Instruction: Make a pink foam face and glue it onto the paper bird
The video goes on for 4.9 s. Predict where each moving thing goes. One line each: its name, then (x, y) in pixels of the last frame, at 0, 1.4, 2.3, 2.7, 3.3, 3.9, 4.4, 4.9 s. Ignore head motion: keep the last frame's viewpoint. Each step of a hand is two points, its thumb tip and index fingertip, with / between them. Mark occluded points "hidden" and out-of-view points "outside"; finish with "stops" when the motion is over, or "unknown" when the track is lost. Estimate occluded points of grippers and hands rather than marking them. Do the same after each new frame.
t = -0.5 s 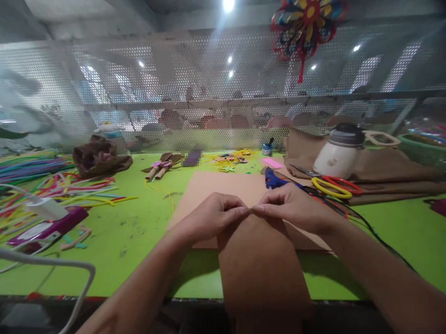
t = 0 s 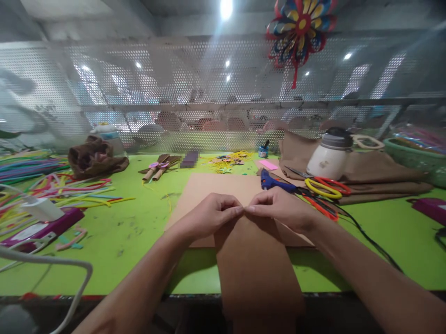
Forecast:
brown paper strip: (256, 264) (258, 271) (263, 272) (261, 271) (272, 260) (277, 254) (284, 252) (284, 266)
left hand: (246, 210)/(243, 220) (249, 216)/(237, 228) (249, 211)/(235, 223) (241, 208)/(236, 217) (243, 204)/(252, 208) (242, 203)/(244, 209) (239, 199)/(243, 205) (247, 206)/(247, 210)
right hand: (249, 211)/(251, 219) (253, 210)/(259, 218) (249, 203)/(252, 210) (258, 186)/(253, 188) (251, 190)/(247, 193) (255, 185)/(251, 186) (261, 179)/(256, 177) (254, 196)/(253, 198)

